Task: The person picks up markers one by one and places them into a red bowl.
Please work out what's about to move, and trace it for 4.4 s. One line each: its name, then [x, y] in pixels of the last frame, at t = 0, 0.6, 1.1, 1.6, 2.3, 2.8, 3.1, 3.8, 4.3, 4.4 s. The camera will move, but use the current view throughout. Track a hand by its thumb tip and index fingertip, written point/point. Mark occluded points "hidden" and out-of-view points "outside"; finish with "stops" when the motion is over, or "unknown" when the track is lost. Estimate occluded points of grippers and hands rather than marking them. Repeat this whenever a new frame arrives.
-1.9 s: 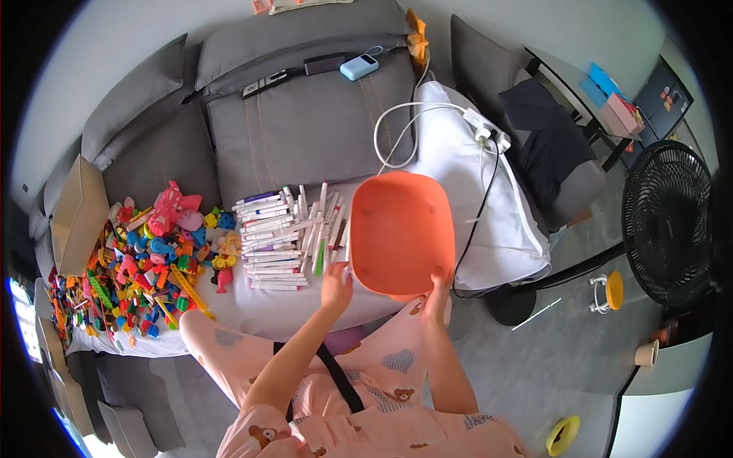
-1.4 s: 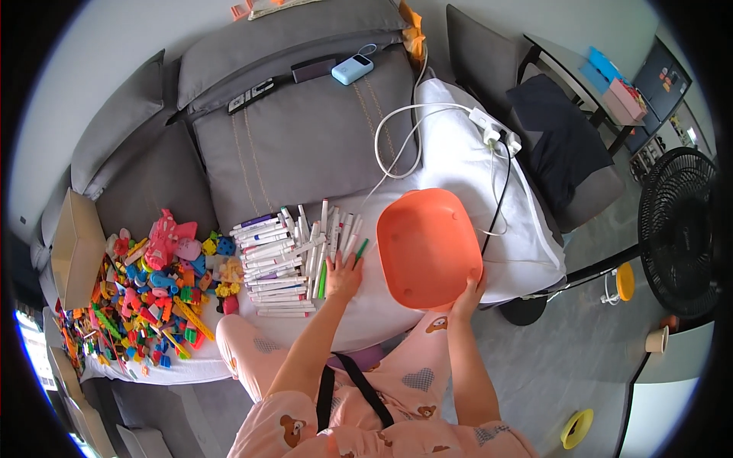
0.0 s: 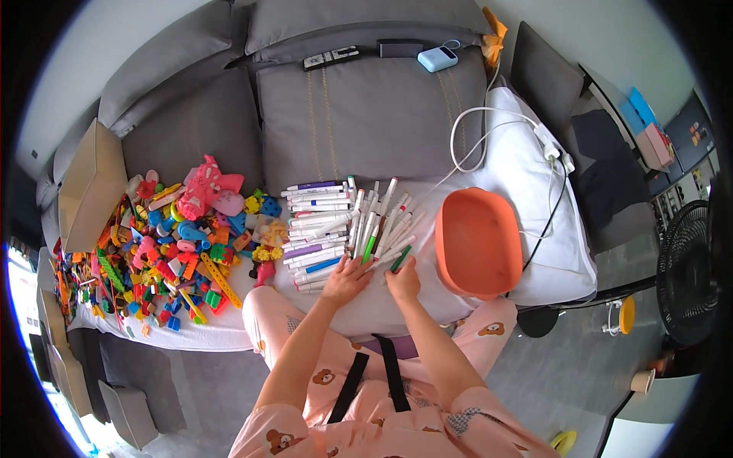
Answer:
red plastic bowl: [479, 243] [478, 244] [449, 260] stops
dark green marker: [401, 258] [422, 258] [402, 276] [424, 242] [443, 247] stops
white marker: hidden hidden [350, 283] [418, 241] [422, 257] [422, 257] hidden hidden hidden hidden
white marker: hidden hidden hidden hidden [337, 299] [409, 240] [426, 244] [425, 256] stops
white marker: hidden hidden hidden [376, 271] [389, 263] [429, 242] [434, 245] [434, 253] stops
bright green and white marker: [371, 243] [371, 243] [371, 243] [371, 243] [371, 243] [371, 243] [371, 243] [377, 257] [399, 251] [418, 247]
white marker: hidden hidden hidden hidden hidden hidden hidden [334, 299] [337, 264] [354, 251]
slim white marker: hidden hidden hidden hidden hidden hidden hidden hidden [393, 247] [410, 242]
left hand: [366, 282]/[371, 271] [365, 292]/[368, 285] [353, 292]/[351, 282] [426, 263]/[420, 251] [328, 307]/[329, 299] [412, 262]/[405, 240] [425, 264]/[427, 243] [327, 305]/[326, 292] [343, 284]/[337, 272] [362, 276]/[357, 261]
right hand: [386, 270]/[404, 257] [433, 268]/[436, 262] [407, 282]/[411, 275] [425, 260]/[421, 254] [371, 288]/[377, 279] [432, 268]/[431, 263] [438, 266]/[438, 255] [360, 283]/[364, 276] [395, 281]/[392, 272] [413, 275]/[409, 267]

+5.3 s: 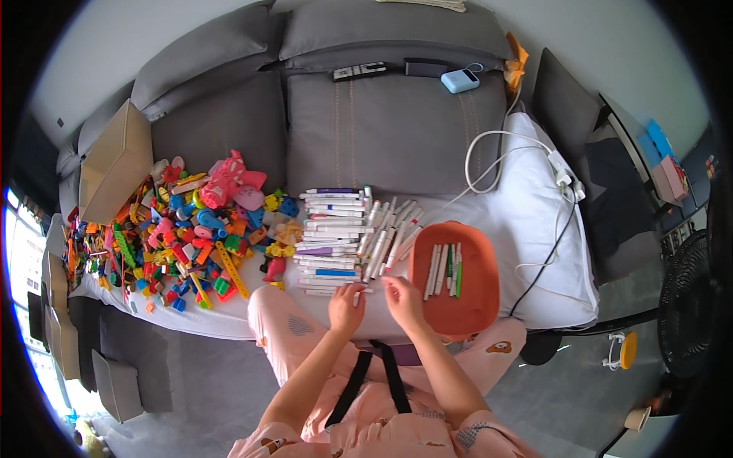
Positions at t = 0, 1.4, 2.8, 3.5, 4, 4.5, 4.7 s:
white marker: [336, 291] [432, 255] hidden hidden hidden hidden hidden
white marker: hidden hidden hidden hidden [324, 293] [422, 246] [454, 258]
white marker with green tip: hidden hidden hidden hidden [341, 286] [459, 256] [468, 273]
left hand: [361, 294]/[361, 287] [428, 283]/[435, 271] [442, 285]/[445, 272] [345, 308]/[337, 302] [333, 294]/[327, 291] [430, 276]/[429, 267] [453, 281]/[454, 270]
right hand: [389, 287]/[386, 278] [444, 294]/[446, 282] [449, 293]/[453, 281] [355, 290]/[354, 274] [361, 294]/[364, 288] [470, 287]/[474, 277] [470, 293]/[477, 283]

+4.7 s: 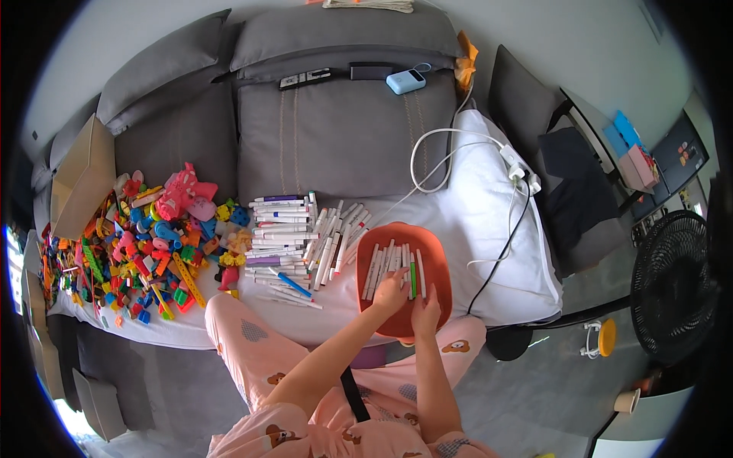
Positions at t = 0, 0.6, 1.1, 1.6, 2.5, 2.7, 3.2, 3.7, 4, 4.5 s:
white marker: hidden [299, 303] [278, 287] [370, 259] hidden hidden hidden hidden hidden hidden
white marker: hidden [300, 293] [324, 264] [396, 269] hidden hidden hidden hidden hidden hidden
blue and white marker: [291, 283] [291, 283] [291, 283] [291, 283] [291, 289] [296, 278] [408, 274] stops
white marker: hidden hidden hidden hidden [276, 296] [267, 291] [377, 262] hidden hidden hidden
left hand: [405, 282]/[406, 271] [292, 306]/[286, 299] [292, 298]/[285, 289] [377, 282]/[374, 268] [297, 306]/[291, 303] [289, 301]/[284, 297] [394, 284]/[391, 275] [306, 297]/[298, 290] [298, 305]/[290, 301] [300, 307]/[295, 299]
right hand: [423, 293]/[431, 282] [320, 302]/[321, 294] [332, 296]/[338, 291] [386, 297]/[391, 288] [311, 302]/[313, 297] [316, 294]/[320, 291] [408, 289]/[409, 285] [330, 285]/[330, 273] [322, 290]/[328, 277] [328, 294]/[337, 277]

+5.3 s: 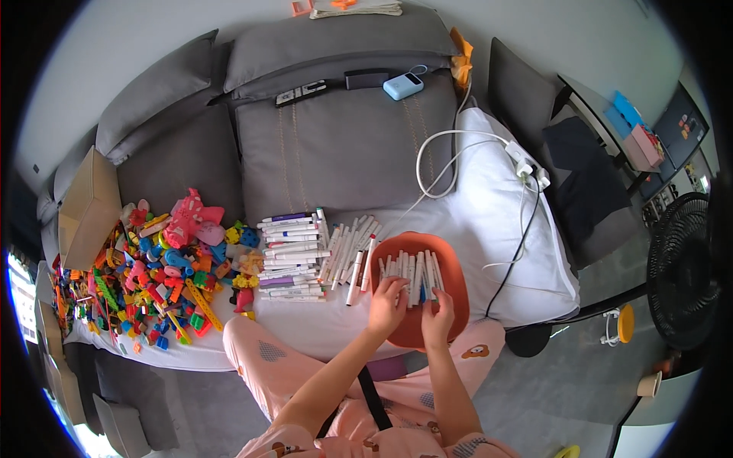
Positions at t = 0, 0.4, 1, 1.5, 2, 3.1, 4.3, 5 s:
red plastic bowl: [420, 289] [439, 280] [434, 284] stops
white marker with red tip: [368, 263] [368, 263] [384, 269] [373, 268] [385, 285] [433, 263] hidden hidden
bunch of white markers: [342, 254] [342, 254] [349, 250] [343, 281] [340, 283] [341, 287] hidden hidden
brown and white marker: hidden hidden hidden hidden [360, 305] [360, 305] [362, 295] [409, 275]
white marker: hidden hidden hidden hidden hidden hidden [327, 284] [396, 268]
left hand: [401, 291]/[404, 280] [333, 291]/[337, 284] [375, 250]/[372, 228] [364, 285]/[363, 264] [347, 306]/[347, 291] [418, 277]/[405, 271] [334, 301]/[318, 297] [403, 284]/[388, 270]
right hand: [427, 302]/[432, 290] [398, 300]/[395, 280] [370, 289]/[383, 270] [361, 298]/[366, 280] [377, 309]/[382, 293] [426, 283]/[427, 271] [353, 322]/[360, 308] [411, 294]/[414, 282]

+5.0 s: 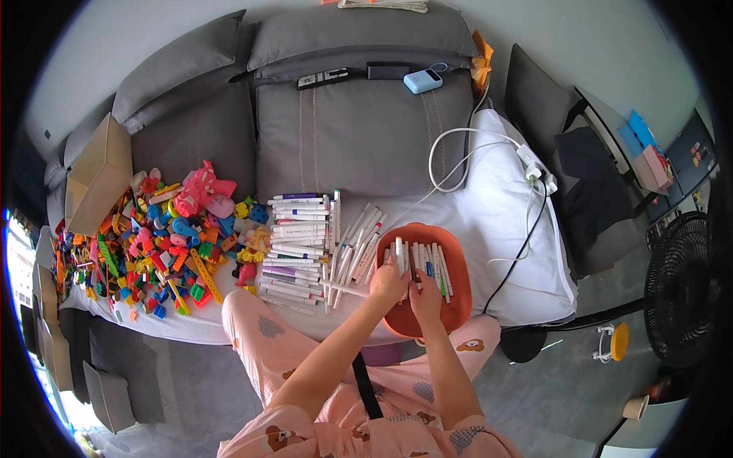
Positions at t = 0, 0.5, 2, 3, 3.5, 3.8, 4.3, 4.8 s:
white marker: hidden hidden [337, 260] [410, 254] hidden hidden hidden hidden
white marker: hidden hidden [349, 271] [424, 272] [423, 268] [423, 268] hidden hidden
white marker: hidden hidden hidden hidden hidden [346, 276] [358, 274] [412, 265]
white marker: hidden hidden hidden hidden hidden hidden [349, 272] [386, 249]
left hand: [406, 271]/[392, 257] [326, 297]/[323, 290] [333, 285]/[335, 274] [419, 283]/[414, 264] [360, 289]/[364, 280] [330, 285]/[336, 277] [348, 290]/[336, 283] [390, 269]/[382, 264]
right hand: [412, 282]/[416, 270] [352, 295]/[350, 282] [346, 303]/[345, 289] [432, 291]/[432, 284] [380, 293]/[376, 284] [347, 309]/[347, 299] [365, 304]/[366, 299] [412, 286]/[414, 277]

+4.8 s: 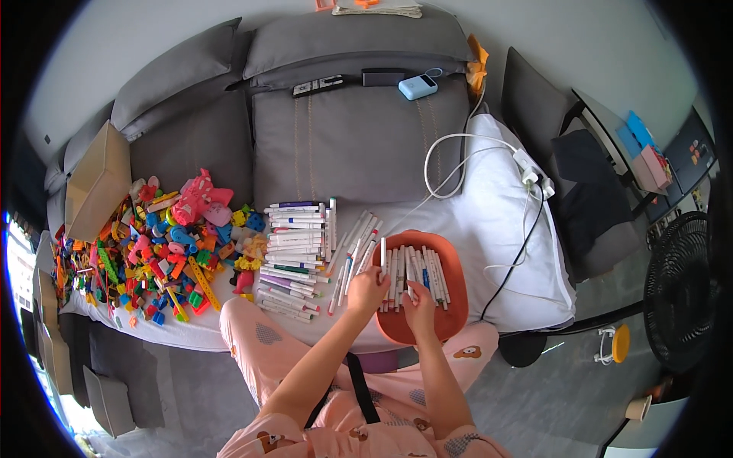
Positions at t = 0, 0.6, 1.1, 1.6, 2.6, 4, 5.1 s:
white marker: [383, 256] [399, 271] hidden hidden hidden hidden hidden
white marker: hidden hidden [340, 282] [394, 258] hidden hidden hidden
white marker: hidden hidden [350, 290] [406, 267] hidden hidden hidden
white marker: hidden hidden hidden hidden [298, 280] [400, 264] hidden
white marker: hidden hidden hidden hidden hidden [302, 299] [384, 261]
white marker: hidden hidden hidden hidden hidden [315, 298] [411, 273]
left hand: [387, 277]/[379, 272] [332, 303]/[336, 293] [342, 304]/[336, 288] [397, 283]/[394, 273] [311, 305]/[295, 286] [400, 276]/[397, 250] [391, 288]/[387, 271]
right hand: [409, 293]/[412, 284] [345, 309]/[344, 296] [350, 318]/[351, 315] [406, 295]/[407, 290] [323, 315]/[324, 304] [414, 294]/[410, 295] [406, 297]/[410, 293]

